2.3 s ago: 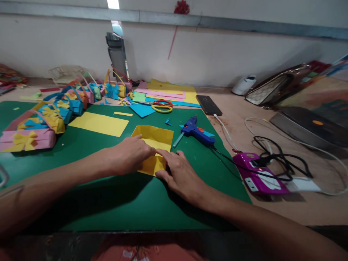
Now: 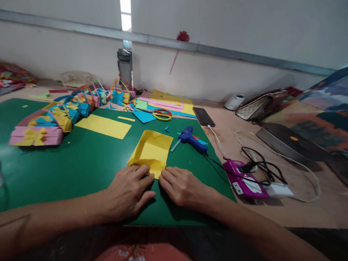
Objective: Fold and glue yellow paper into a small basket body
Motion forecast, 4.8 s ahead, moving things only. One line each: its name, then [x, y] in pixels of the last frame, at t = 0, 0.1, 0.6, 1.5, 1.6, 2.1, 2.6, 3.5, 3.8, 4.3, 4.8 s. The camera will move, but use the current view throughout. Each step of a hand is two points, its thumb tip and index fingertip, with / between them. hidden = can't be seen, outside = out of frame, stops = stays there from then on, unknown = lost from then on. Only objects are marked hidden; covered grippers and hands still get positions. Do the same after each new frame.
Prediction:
right hand: [162, 183]/[161, 182] [162, 180]/[161, 181] [159, 174]/[160, 180] [160, 170]/[160, 175] [160, 170]/[160, 174] [158, 170]/[160, 173] [167, 164]/[166, 169] [158, 171]/[159, 177] [159, 170]/[161, 178] [158, 170]/[160, 175] [158, 170]/[160, 173]

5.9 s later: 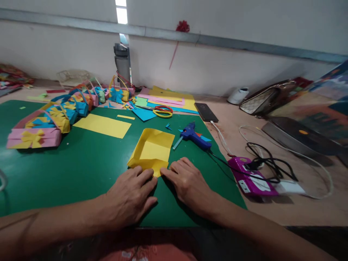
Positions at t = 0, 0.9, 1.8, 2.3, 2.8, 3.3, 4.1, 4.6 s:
left hand: [156, 197]/[157, 182] [155, 194]/[156, 184] [155, 196]/[158, 180] [157, 197]/[157, 183] [156, 196]/[157, 183] [154, 193]/[150, 194] [154, 194]/[151, 191] [156, 195]/[158, 181]
right hand: [169, 175]/[162, 175] [159, 169]/[163, 177] [158, 170]/[163, 174] [164, 168]/[164, 174] [165, 167]/[164, 173] [158, 181]/[160, 186] [164, 172]/[164, 180] [164, 164]/[164, 170]

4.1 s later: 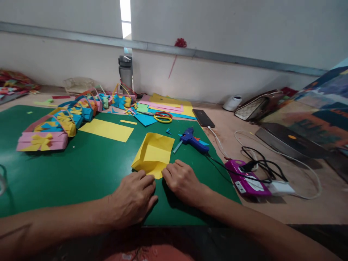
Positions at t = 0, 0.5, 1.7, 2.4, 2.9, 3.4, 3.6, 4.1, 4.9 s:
folded yellow paper basket body: [154, 154] [154, 153] [154, 160] [158, 162] [155, 161] [155, 161] [152, 160] [152, 159] [149, 162]
left hand: [156, 195]/[153, 192] [158, 196]/[160, 183] [147, 179]/[151, 176] [151, 181]/[150, 186] [148, 177]/[147, 185] [149, 177]/[146, 183] [148, 175]/[144, 182] [149, 175]/[143, 181] [142, 185]/[141, 181]
right hand: [166, 174]/[165, 182] [165, 167]/[166, 173] [174, 179]/[164, 176] [179, 178]/[167, 161] [172, 168]/[168, 172] [166, 163]/[163, 168] [167, 164]/[164, 167] [169, 166]/[161, 170] [162, 165]/[161, 173]

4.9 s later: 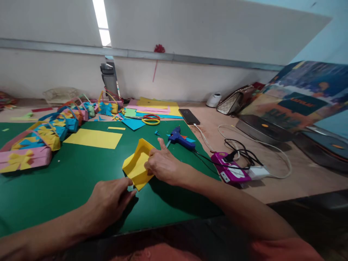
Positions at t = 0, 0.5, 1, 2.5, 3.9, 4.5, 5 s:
left hand: [133, 189]/[132, 184] [139, 177]/[136, 186] [142, 177]/[139, 181] [133, 177]/[132, 178] [135, 184]/[134, 190] [136, 188]/[136, 194] [138, 189]/[137, 194]
right hand: [152, 166]/[153, 174] [159, 171]/[156, 176] [157, 169]/[154, 171] [146, 175]/[146, 179] [148, 181]/[148, 185] [144, 182]/[148, 189] [145, 183]/[147, 188]

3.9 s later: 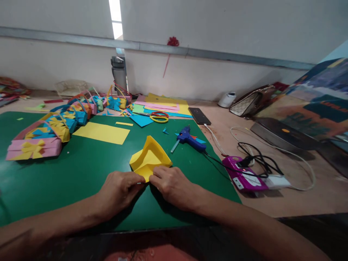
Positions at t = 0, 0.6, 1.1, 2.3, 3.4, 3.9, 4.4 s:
left hand: [141, 183]/[140, 189] [143, 187]/[141, 193] [145, 189]/[143, 193] [146, 191]/[142, 194] [147, 192]/[147, 188] stops
right hand: [155, 181]/[154, 185] [151, 182]/[155, 189] [152, 183]/[154, 188] [151, 178]/[153, 182] [161, 187]/[149, 182] [164, 193]/[152, 186] [168, 190]/[154, 186]

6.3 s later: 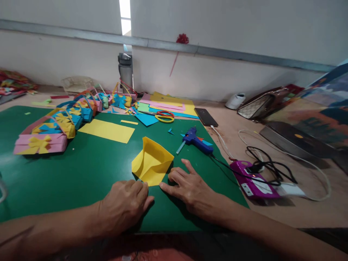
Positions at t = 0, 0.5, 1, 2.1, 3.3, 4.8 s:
folded yellow paper basket body: [151, 162] [151, 162] [151, 161] [153, 164] [183, 153] [188, 180]
left hand: [152, 195]/[147, 192] [152, 196]/[151, 191] [150, 192]/[144, 195] [142, 168]/[146, 159] [176, 159]/[157, 163] [184, 153]/[182, 157]
right hand: [173, 190]/[160, 186] [170, 186]/[164, 185] [156, 189]/[159, 192] [157, 181]/[159, 184] [194, 141]/[194, 148] [186, 156]/[179, 152]

